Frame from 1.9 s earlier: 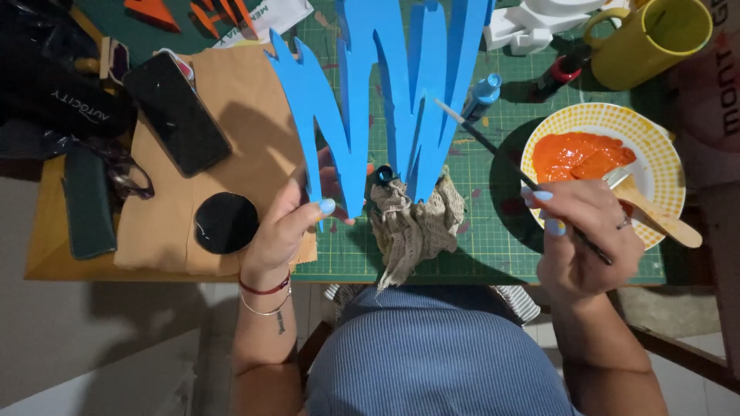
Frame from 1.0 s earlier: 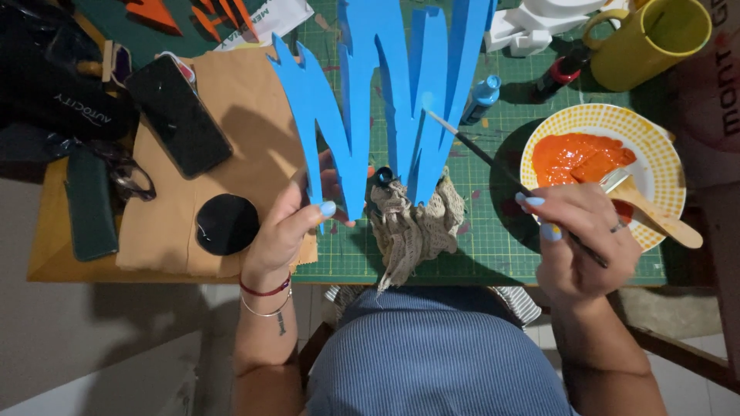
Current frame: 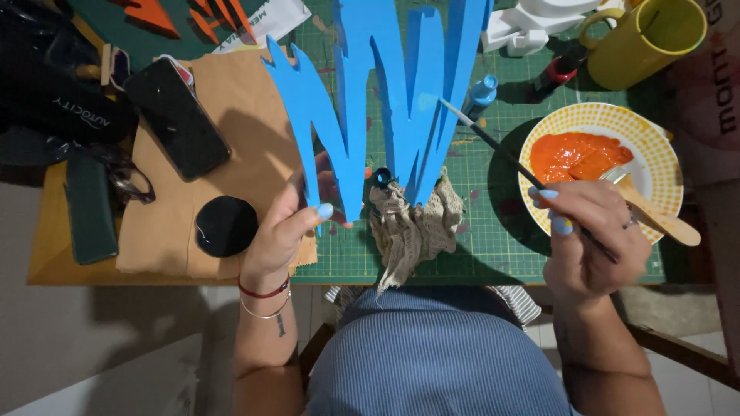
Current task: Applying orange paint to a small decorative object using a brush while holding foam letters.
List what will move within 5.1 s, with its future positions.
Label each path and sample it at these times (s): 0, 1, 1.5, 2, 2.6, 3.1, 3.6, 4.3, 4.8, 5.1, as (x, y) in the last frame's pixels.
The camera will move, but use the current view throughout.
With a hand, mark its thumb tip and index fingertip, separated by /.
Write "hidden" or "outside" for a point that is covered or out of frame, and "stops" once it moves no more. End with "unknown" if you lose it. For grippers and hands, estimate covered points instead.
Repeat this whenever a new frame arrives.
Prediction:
blue foam letters: (373, 92) (378, 93) (378, 95) (377, 94) (374, 93) (370, 92) (386, 98) (385, 98) (389, 99) (373, 94)
thin black paintbrush: (526, 176) (513, 183) (512, 183) (520, 180) (517, 182) (524, 204) (508, 179) (511, 203) (501, 197) (521, 215)
right hand: (565, 211)/(547, 198) (548, 218)/(531, 204) (548, 220)/(529, 207) (554, 217)/(538, 203) (554, 223)/(536, 207) (567, 245)/(546, 225) (547, 227)/(530, 208) (554, 244)/(530, 224) (541, 238)/(519, 219) (566, 254)/(542, 231)

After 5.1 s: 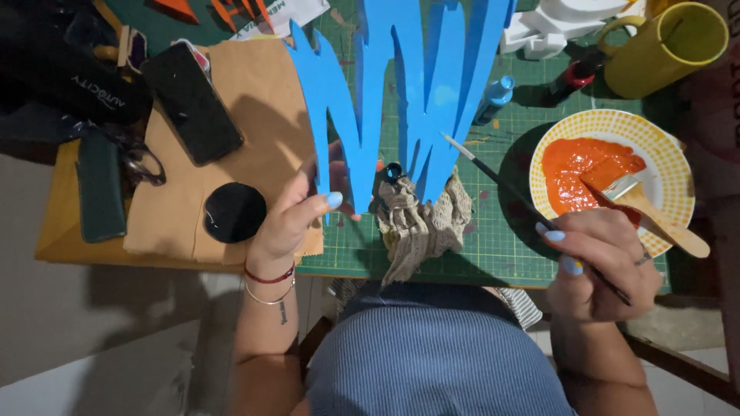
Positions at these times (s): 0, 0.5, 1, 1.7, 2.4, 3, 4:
thin black paintbrush: (535, 215) (532, 215) (542, 208) (521, 195) (519, 192) (520, 199) (535, 209)
right hand: (579, 256)/(555, 232) (573, 254)/(556, 235) (582, 253)/(566, 228) (556, 244)/(541, 223) (557, 241)/(539, 221) (556, 242)/(540, 226) (576, 252)/(553, 228)

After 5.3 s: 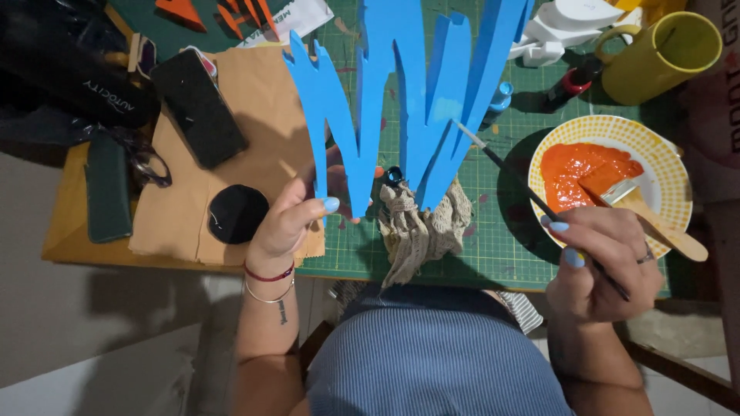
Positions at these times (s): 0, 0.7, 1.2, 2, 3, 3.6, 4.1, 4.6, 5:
blue foam letters: (393, 92) (395, 93) (396, 94) (393, 93) (373, 25) (380, 47) (393, 59) (375, 65) (384, 91)
thin black paintbrush: (539, 206) (533, 211) (530, 215) (539, 215) outside (724, 66) (719, 68) (712, 70) (712, 70)
left hand: (336, 198)/(347, 148) (336, 197)/(347, 148) (336, 198)/(347, 146) (337, 197)/(346, 147) (346, 125)/(327, 142) (353, 120)/(347, 80) (354, 115)/(354, 96) (343, 110)/(338, 99) (346, 110)/(334, 111)
right hand: (581, 248)/(561, 227) (573, 246)/(548, 231) (572, 253)/(546, 233) (582, 255)/(555, 234) outside outside/(738, 64) unknown

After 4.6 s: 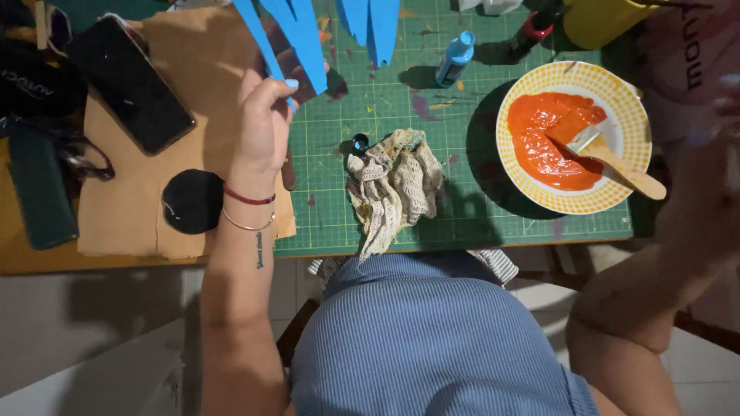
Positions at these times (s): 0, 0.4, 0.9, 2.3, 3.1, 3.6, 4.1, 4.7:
blue foam letters: (321, 29) (335, 58) (341, 66) (330, 49) (325, 43) (321, 38) (318, 34) (324, 27)
beige knitted rag: (393, 185) (393, 185) (393, 185) (414, 206) stops
left hand: (292, 83)/(285, 70) (295, 83)/(282, 85) (298, 90)/(280, 94) (299, 90)/(280, 95) (293, 83)/(289, 37) (294, 85)/(290, 43) (298, 88)/(295, 56) (309, 95)/(278, 94)
right hand: (707, 126)/(700, 110) (508, 145)/(500, 138) (434, 167)/(447, 162) (423, 175)/(435, 164) (445, 181)/(448, 168) (437, 186)/(440, 170) (441, 178)/(436, 169) (440, 187)/(445, 174)

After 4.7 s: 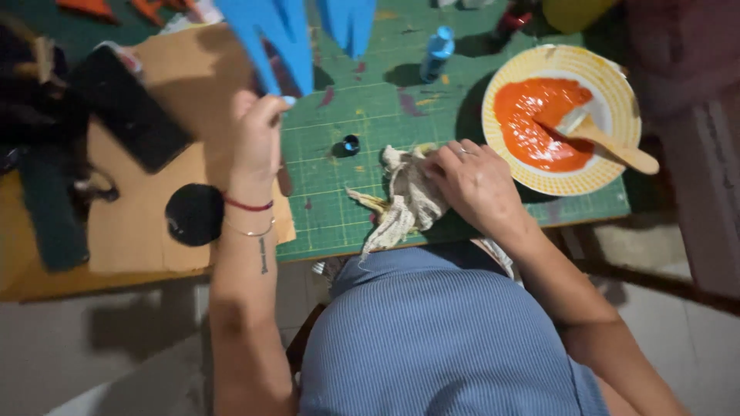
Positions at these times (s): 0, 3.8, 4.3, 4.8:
blue foam letters: (303, 32) (325, 25) (322, 40) (329, 85)
beige knitted rag: (406, 194) (420, 182) stops
left hand: (295, 99)/(265, 101) (303, 86)/(307, 61) (305, 81)/(307, 59) (292, 90)/(300, 57)

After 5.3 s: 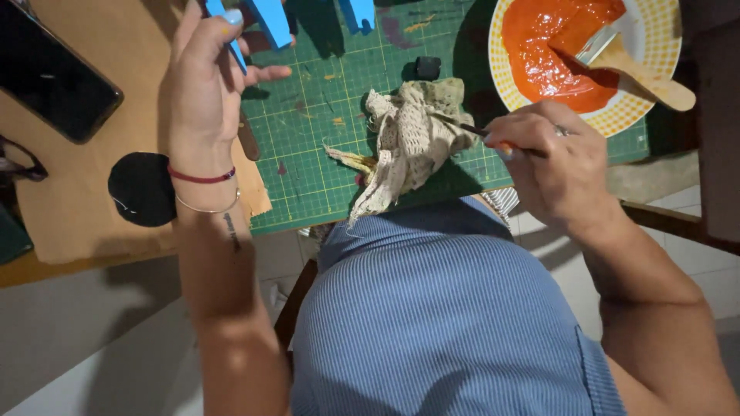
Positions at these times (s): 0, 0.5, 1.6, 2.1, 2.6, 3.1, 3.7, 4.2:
blue foam letters: (289, 20) (287, 23) (293, 8) outside outside outside outside outside
brown paintbrush with green band: (486, 134) (517, 120) (548, 39) outside (475, 4) (421, 59) (452, 91) outside
left hand: (236, 28)/outside (231, 30)/outside (238, 36)/outside (250, 48)/outside (248, 45)/outside (218, 23)/outside (223, 24)/outside (231, 28)/outside
right hand: (504, 141)/(497, 140) (575, 133)/(554, 129) (608, 73)/(576, 52) (528, 46)/(504, 18) (512, 53)/(489, 29) (409, 62)/(408, 65) (453, 86)/(448, 94) (562, 36)/outside

